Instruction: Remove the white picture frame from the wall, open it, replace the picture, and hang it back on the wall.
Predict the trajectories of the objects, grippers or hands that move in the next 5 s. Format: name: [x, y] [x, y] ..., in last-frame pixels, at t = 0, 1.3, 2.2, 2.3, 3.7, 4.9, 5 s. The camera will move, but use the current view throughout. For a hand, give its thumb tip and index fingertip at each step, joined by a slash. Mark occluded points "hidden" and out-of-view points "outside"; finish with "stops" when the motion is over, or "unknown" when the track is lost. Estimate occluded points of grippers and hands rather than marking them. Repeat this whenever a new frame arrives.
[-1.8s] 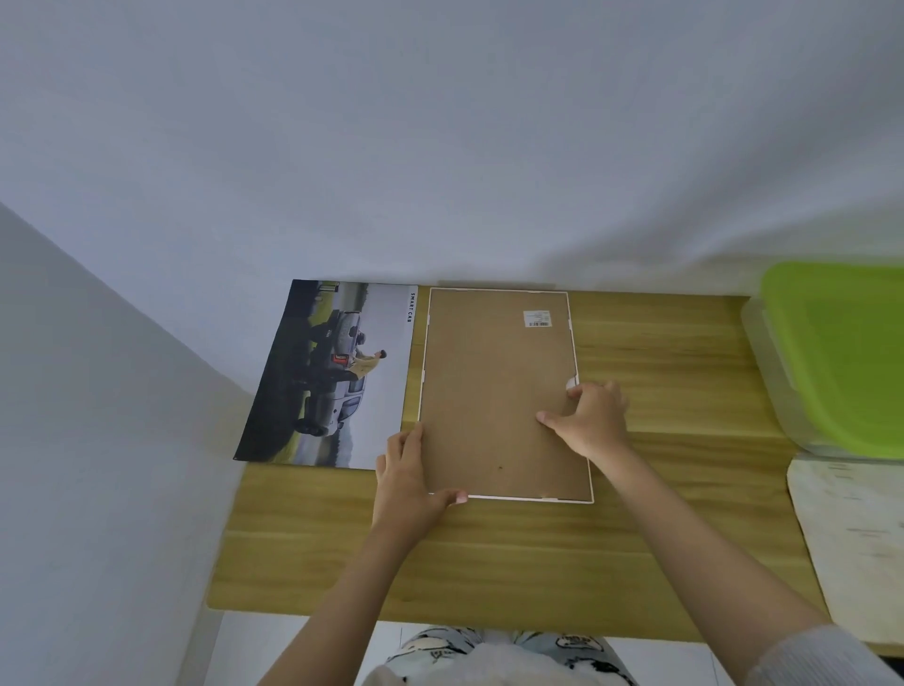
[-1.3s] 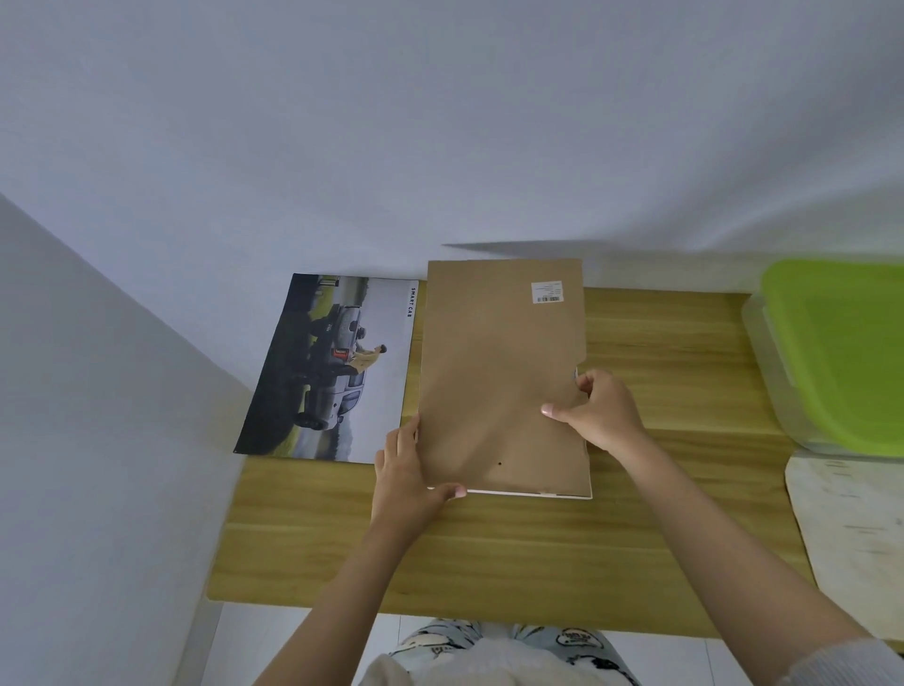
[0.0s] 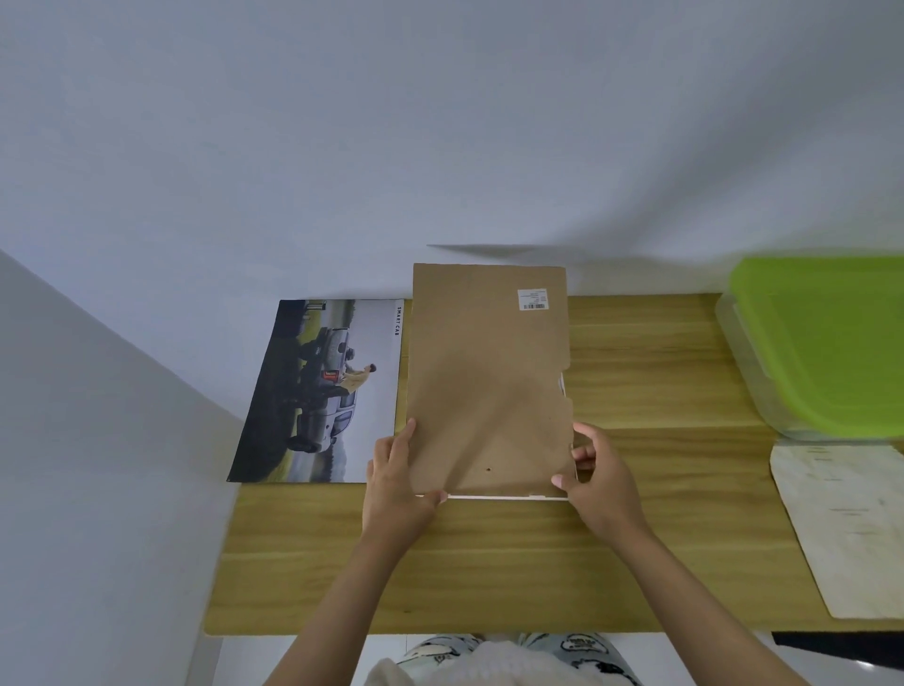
large white picture frame: [490, 396] [490, 396] [490, 396] [490, 396] [479, 390] [461, 386] [461, 386]
brown backing board: [490, 379] [671, 391] [691, 394] stops
white paper sheet: hidden [490, 388] [490, 388] [490, 388] [477, 385] [575, 408] [602, 432]
left hand: [447, 491]/[410, 417] [626, 482]/[590, 433] [592, 443]/[578, 409] [562, 430]/[543, 397] [439, 438]/[410, 393] [453, 425]/[481, 382] [477, 424]/[509, 383]
right hand: [553, 477]/[567, 426] [723, 456]/[740, 418] [683, 439]/[709, 404] [653, 428]/[676, 394] [512, 339]/[535, 301] [693, 345]/[725, 322] [727, 367]/[748, 347]

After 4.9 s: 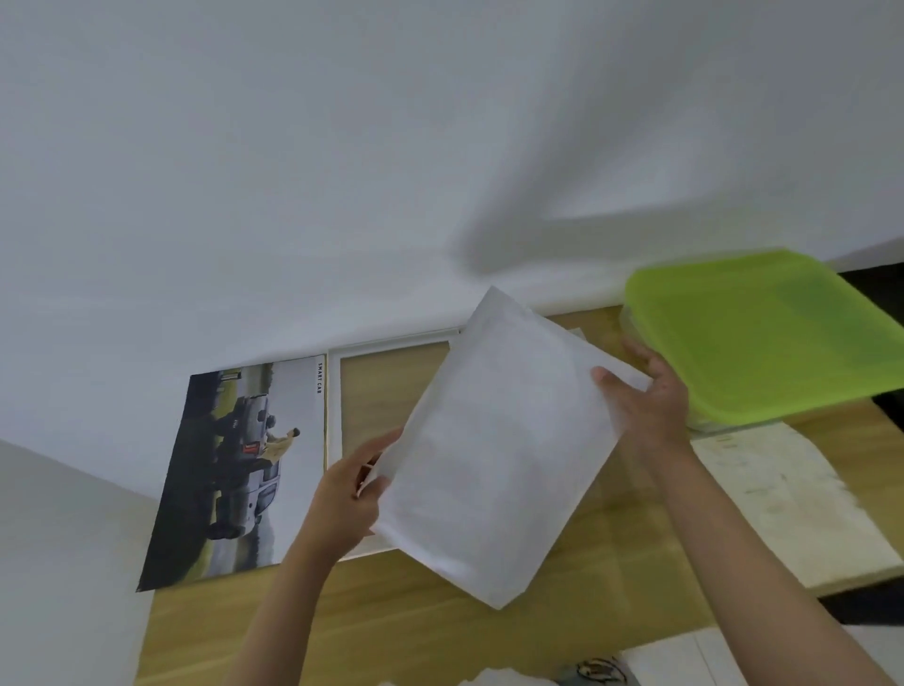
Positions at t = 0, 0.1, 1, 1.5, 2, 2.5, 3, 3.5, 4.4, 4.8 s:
white paper sheet: [497, 446] [522, 465] [804, 529] [766, 506] [756, 501] [740, 495] [733, 492] [745, 467] stops
double-sided car poster: [243, 467] [243, 467] [243, 467] [243, 467] [243, 467] [243, 467] [243, 467] [243, 467] [243, 467] [265, 464]
left hand: [383, 481]/[404, 433] [407, 477]/[432, 430] [742, 507]/[702, 448] [722, 490]/[694, 440] [734, 485]/[702, 434] [741, 491]/[695, 449] [734, 493]/[703, 459] [725, 496]/[699, 466] [187, 550]/[166, 529] [187, 549]/[171, 520]
right hand: [597, 367]/[622, 340] [629, 384]/[644, 362] outside outside outside outside outside [895, 487]/[897, 470] [310, 441]/[316, 417] [292, 392]/[314, 367]

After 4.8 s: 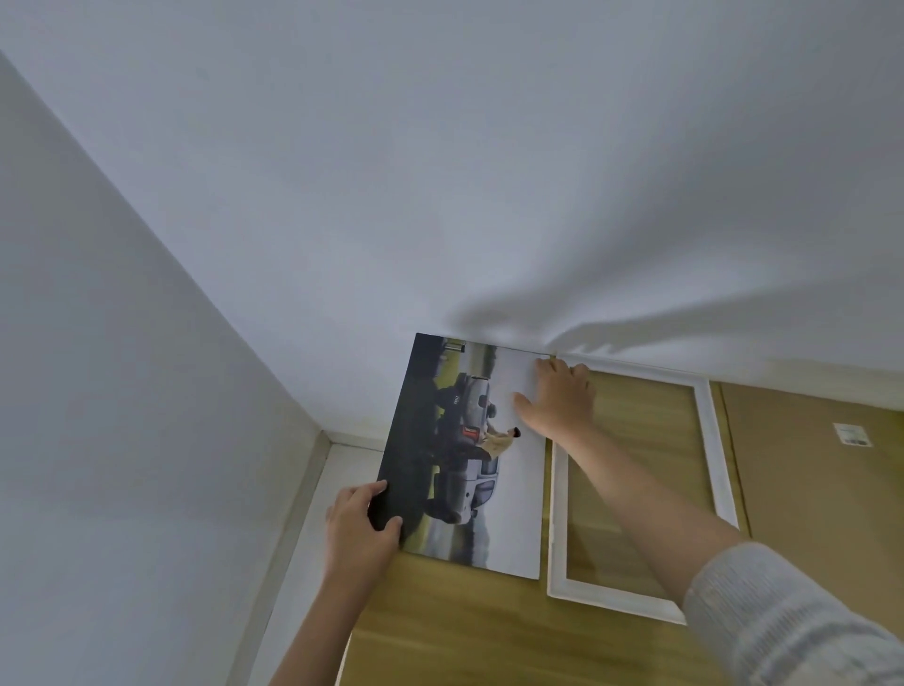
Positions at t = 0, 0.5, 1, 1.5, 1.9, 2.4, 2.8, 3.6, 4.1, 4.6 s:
brown backing board: [826, 502] [826, 502] [826, 502] [826, 502] [826, 502] [826, 502] [826, 502] [826, 502] [826, 502] [835, 520]
double-sided car poster: [466, 450] [466, 450] [492, 416] [605, 463] [595, 476] [584, 477] [582, 476] [579, 462] [525, 438] [525, 438]
left hand: [400, 517]/[387, 480] [398, 517]/[384, 491] [418, 512]/[406, 489] [556, 548]/[544, 517] [580, 561]/[558, 522] [540, 584]/[557, 531] [553, 575]/[562, 527] [584, 563]/[568, 527] [798, 604]/[773, 570] [808, 612]/[764, 560]
right hand: [517, 389]/[538, 368] [522, 394]/[546, 353] [569, 364]/[595, 333] [700, 423]/[705, 405] [693, 430]/[693, 412] [681, 429]/[695, 397] [680, 426]/[687, 395] [734, 450]/[738, 425] outside outside

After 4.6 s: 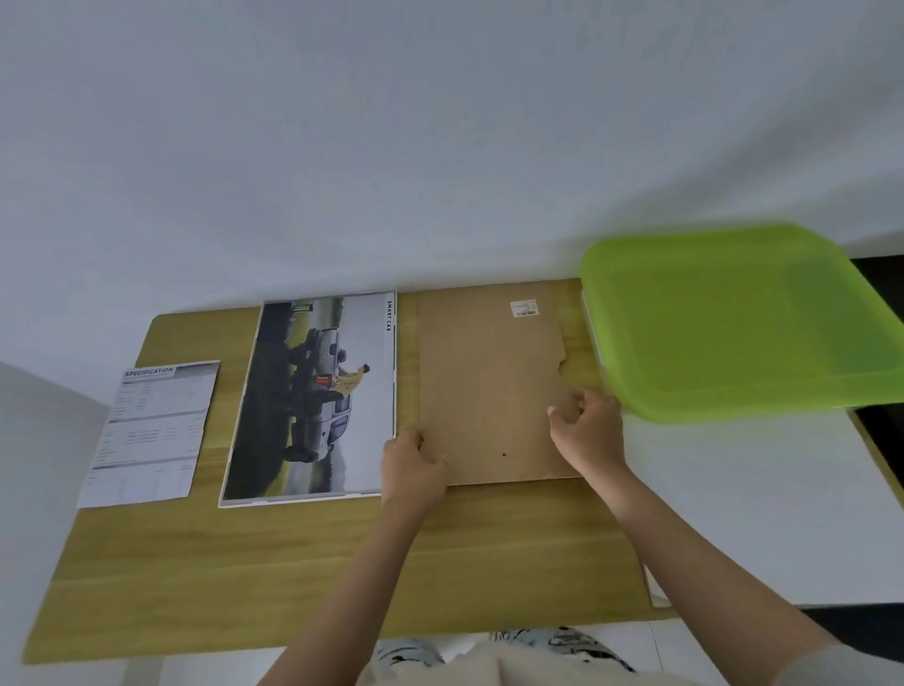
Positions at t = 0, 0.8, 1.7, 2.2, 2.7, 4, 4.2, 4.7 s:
large white picture frame: [318, 396] [318, 396] [318, 396] [317, 397] [321, 399] [321, 397] [314, 395] [299, 404]
brown backing board: [494, 382] [337, 401] [322, 396] [325, 397] [328, 400] [329, 399] [321, 396] [309, 403]
left hand: [440, 459]/[423, 429] [261, 483]/[251, 444] [244, 465]/[239, 431] [245, 468]/[249, 425] [257, 411]/[254, 389] [257, 397]/[252, 363] [250, 456]/[248, 411] [221, 478]/[227, 443]
right hand: [551, 408]/[572, 392] [394, 415]/[421, 394] [364, 422]/[394, 395] [364, 432]/[389, 395] [371, 377]/[392, 352] [371, 378]/[386, 345] [371, 434]/[384, 393] [362, 451]/[385, 433]

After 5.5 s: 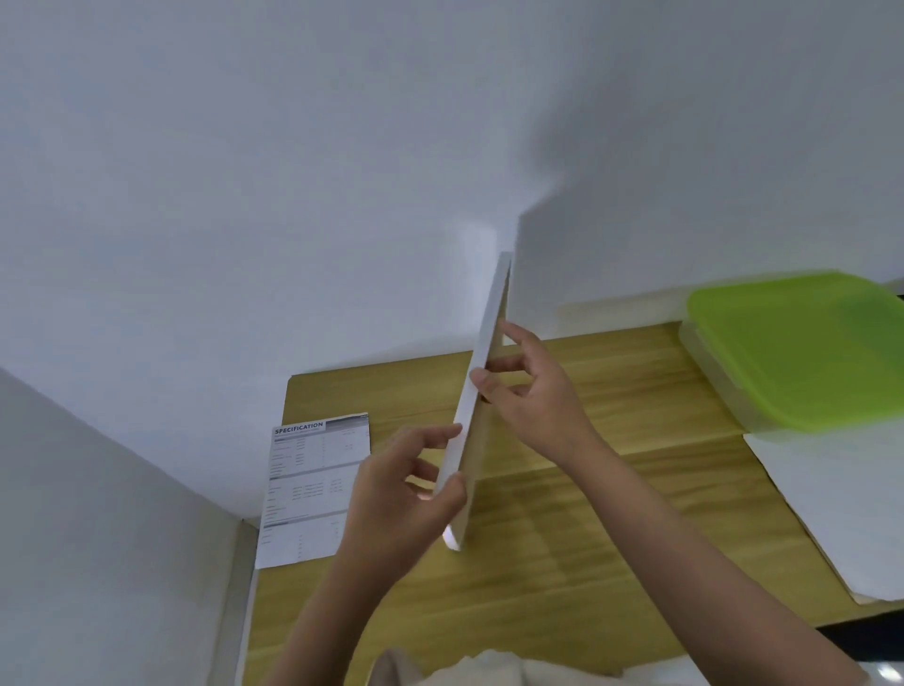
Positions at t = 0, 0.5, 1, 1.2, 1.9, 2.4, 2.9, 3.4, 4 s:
large white picture frame: [476, 396] [470, 414] [509, 351] [549, 258] outside outside outside outside outside
double-sided car poster: hidden [471, 415] [511, 350] [554, 256] outside outside outside outside outside
left hand: [465, 479]/[466, 430] [405, 473]/[385, 444] [422, 428]/[407, 383] [454, 343]/[436, 293] outside outside [519, 18]/outside [537, 31]/outside outside
right hand: [471, 369]/[499, 315] [543, 403]/[546, 356] [603, 343]/[612, 313] [650, 252]/[665, 218] outside outside outside outside outside

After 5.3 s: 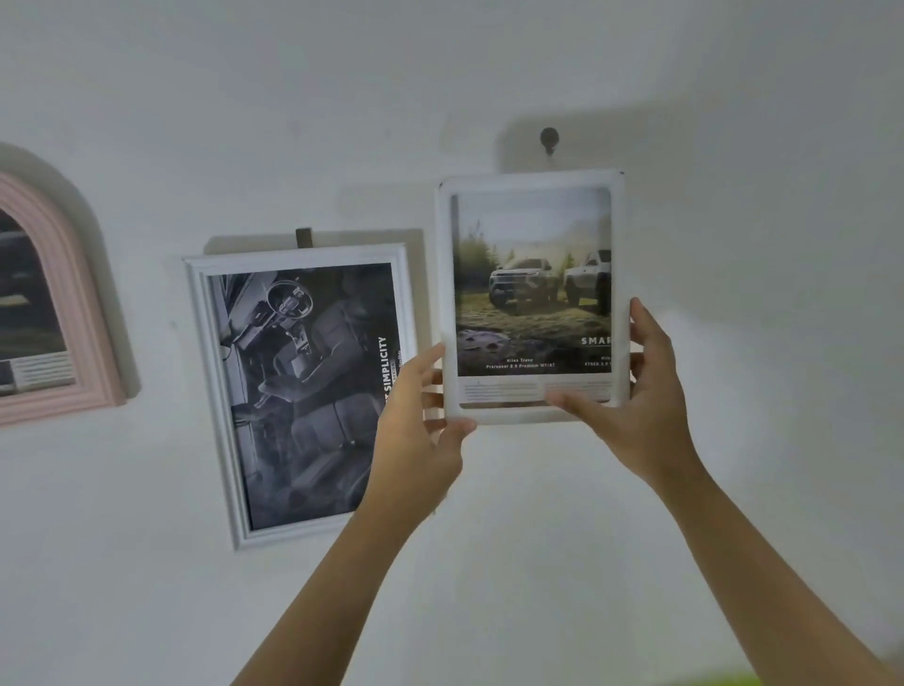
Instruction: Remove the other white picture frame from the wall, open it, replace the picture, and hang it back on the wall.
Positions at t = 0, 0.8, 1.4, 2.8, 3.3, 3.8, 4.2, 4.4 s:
small white picture frame: [534, 297] outside outside outside outside outside outside outside
left hand: [476, 416]/[451, 350] outside outside outside outside outside outside outside
right hand: [553, 393]/[620, 303] outside outside outside outside outside outside outside

